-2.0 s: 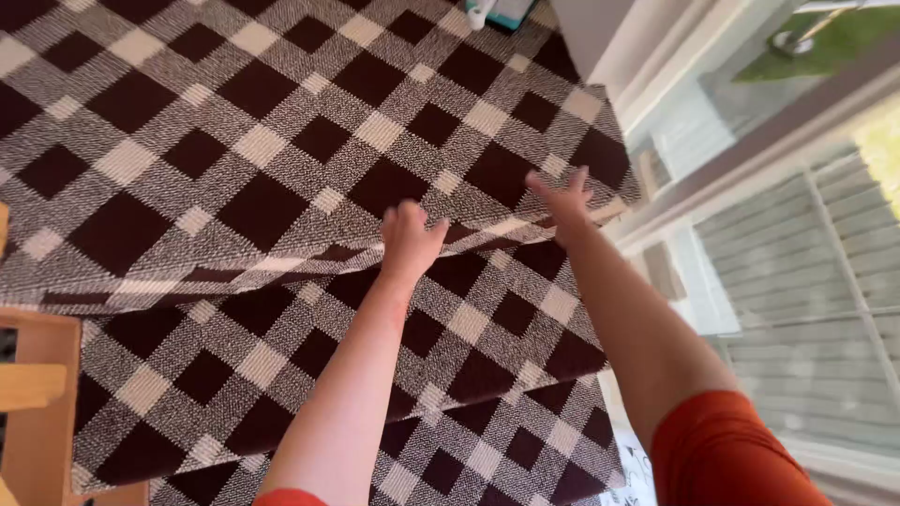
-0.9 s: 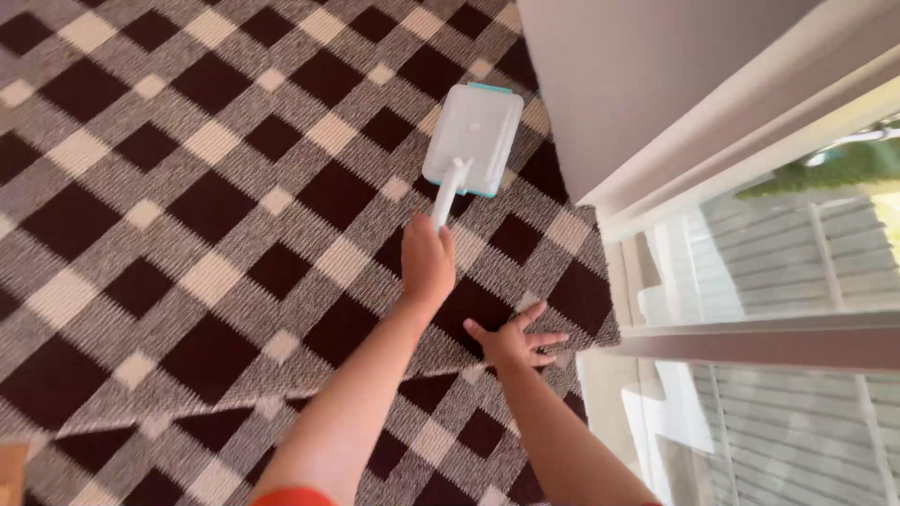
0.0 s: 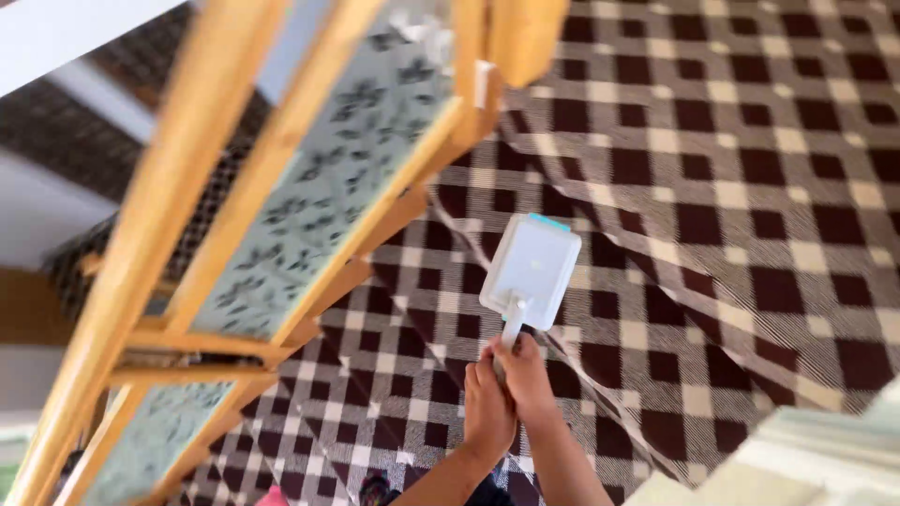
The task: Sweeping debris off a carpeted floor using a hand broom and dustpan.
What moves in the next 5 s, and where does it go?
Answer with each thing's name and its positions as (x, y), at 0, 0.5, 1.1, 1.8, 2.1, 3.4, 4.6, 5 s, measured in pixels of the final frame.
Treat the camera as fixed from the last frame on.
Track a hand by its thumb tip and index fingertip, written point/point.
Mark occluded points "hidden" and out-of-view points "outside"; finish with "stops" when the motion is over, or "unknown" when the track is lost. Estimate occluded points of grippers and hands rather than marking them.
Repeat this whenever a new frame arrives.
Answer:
white and teal handheld carpet sweeper: (529, 277) (268, 405) outside outside outside outside outside outside
left hand: (509, 382)/(487, 353) (278, 482)/(278, 481) outside outside outside outside outside outside
right hand: (496, 339)/(497, 342) (330, 421)/(333, 412) outside outside outside outside outside outside

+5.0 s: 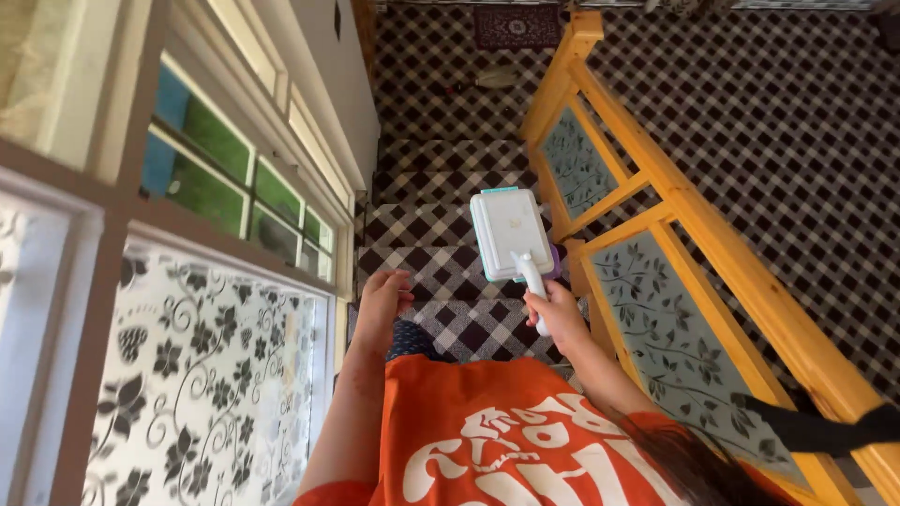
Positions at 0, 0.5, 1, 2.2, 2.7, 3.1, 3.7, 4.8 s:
white and teal handheld carpet sweeper: (513, 242) (484, 156) (463, 95) (497, 45) (509, 58) (501, 81) (481, 115) (483, 153)
left hand: (398, 277)/(405, 274) (398, 179)/(401, 185) (389, 128)/(393, 130) (430, 38)/(431, 40) (462, 22)/(463, 24) (479, 27)/(478, 30) (476, 58)/(475, 61) (519, 149)/(521, 152)
right hand: (527, 296)/(527, 297) (484, 188)/(485, 193) (466, 119)/(467, 124) (491, 58)/(491, 60) (498, 67)/(497, 70) (483, 82)/(479, 84) (464, 107)/(462, 112) (486, 193)/(488, 210)

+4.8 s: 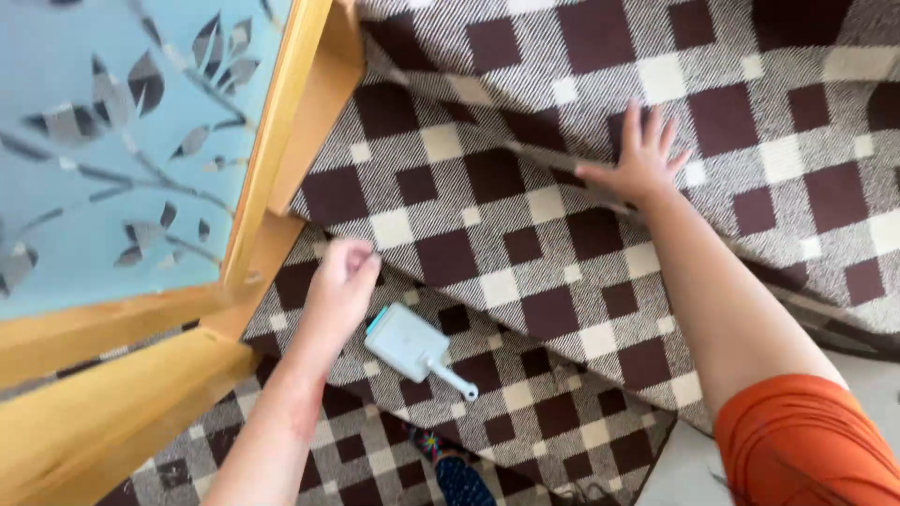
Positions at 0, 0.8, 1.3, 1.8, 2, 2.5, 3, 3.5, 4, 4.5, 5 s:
purple plastic dustpan: hidden hidden outside (400, 357) (341, 471) outside outside outside outside outside outside
left hand: (379, 260)/(369, 247) outside outside outside/(391, 490) outside outside outside outside outside outside outside
right hand: (575, 179)/(634, 102) (566, 197)/(615, 128) (563, 199)/(614, 127) (574, 191)/(621, 137) (515, 282)/(528, 256) (416, 501)/(411, 485) outside outside outside outside outside

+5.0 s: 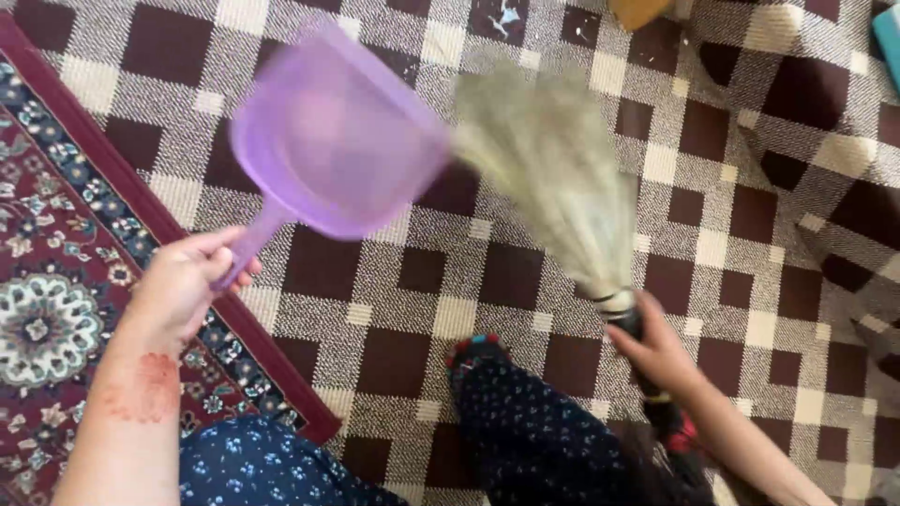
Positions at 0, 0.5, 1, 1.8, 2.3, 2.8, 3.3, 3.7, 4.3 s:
purple plastic dustpan: (337, 141) (420, 240) (424, 239) (429, 255) (415, 267) (413, 268) (403, 272) (415, 271) (462, 201)
straw hand broom with black handle: (588, 253) (599, 294) (632, 306) (637, 358) (648, 357) (612, 366) (551, 380) (606, 365) (739, 231)
left hand: (232, 250)/(251, 229) (313, 258)/(335, 254) (319, 259)/(342, 257) (323, 265)/(344, 262) (307, 276)/(326, 272) (304, 284)/(323, 276) (304, 282)/(325, 277) (312, 291)/(329, 282) (383, 242)/(397, 243)
right hand: (607, 332)/(622, 296) (603, 355)/(622, 312) (657, 398)/(669, 329) (651, 426)/(656, 386) (671, 453)/(660, 394) (651, 458)/(651, 389) (601, 459)/(599, 391) (635, 429)/(646, 382) (738, 289)/(766, 233)

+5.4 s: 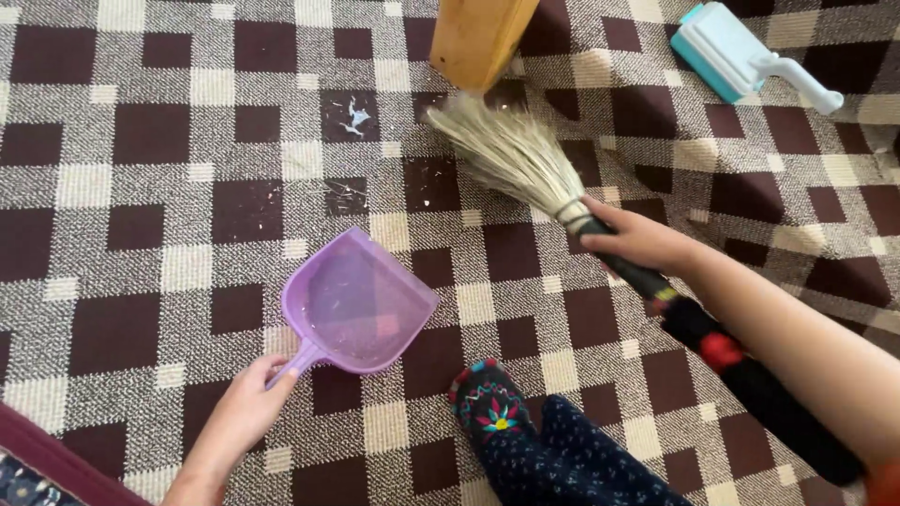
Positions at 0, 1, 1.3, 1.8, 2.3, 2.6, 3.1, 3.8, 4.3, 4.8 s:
purple plastic dustpan: (356, 305) (358, 301) (361, 300) (361, 298) (360, 297) (343, 294) (209, 312) (10, 347) (18, 328) (69, 314)
straw hand broom with black handle: (557, 197) (550, 199) (625, 173) (580, 209) (552, 222) (585, 204) (495, 229) (420, 268) (341, 309) (465, 272)
left hand: (295, 369)/(287, 361) (303, 375)/(288, 362) (305, 375)/(289, 359) (299, 379)/(288, 354) (294, 381)/(286, 359) (268, 376)/(264, 347) (118, 444)/(124, 410) (20, 482)/(13, 459) (49, 447)/(41, 428) (81, 431)/(74, 412)
right hand: (582, 241)/(582, 193) (577, 249)/(578, 200) (635, 237)/(639, 187) (606, 275)/(608, 219) (575, 278)/(577, 224) (595, 256)/(606, 210) (533, 293)/(530, 227) (460, 323)/(436, 276) (402, 358)/(371, 314) (501, 343)/(483, 284)

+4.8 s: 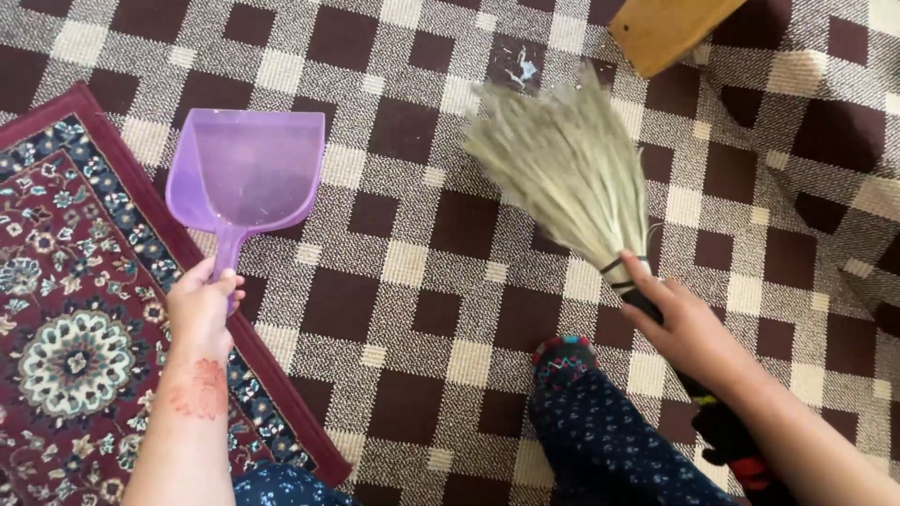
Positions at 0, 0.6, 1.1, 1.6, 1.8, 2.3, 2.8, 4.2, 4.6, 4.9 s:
purple plastic dustpan: (246, 174) (243, 174) (270, 168) (458, 187) (502, 172) (504, 171) (502, 173) (555, 164) stops
straw hand broom with black handle: (605, 236) (618, 244) (563, 245) (726, 194) (712, 194) (625, 266) (610, 261) (671, 350) (705, 345) (731, 340)
left hand: (232, 273)/(229, 256) (231, 273)/(229, 256) (237, 275)/(233, 255) (361, 245)/(368, 224) (394, 214)/(406, 200) (393, 216)/(408, 205) (391, 214)/(407, 204) (486, 102)/(502, 114) (573, 171)/(518, 186) (558, 154)/(536, 172)
right hand: (620, 314)/(620, 253) (635, 324)/(634, 263) (600, 313)/(590, 260) (748, 255)/(755, 208) (723, 251)/(731, 211) (670, 332)/(661, 274) (649, 316)/(647, 265) (720, 441)/(711, 376) (748, 434)/(743, 373) (762, 425)/(764, 366)

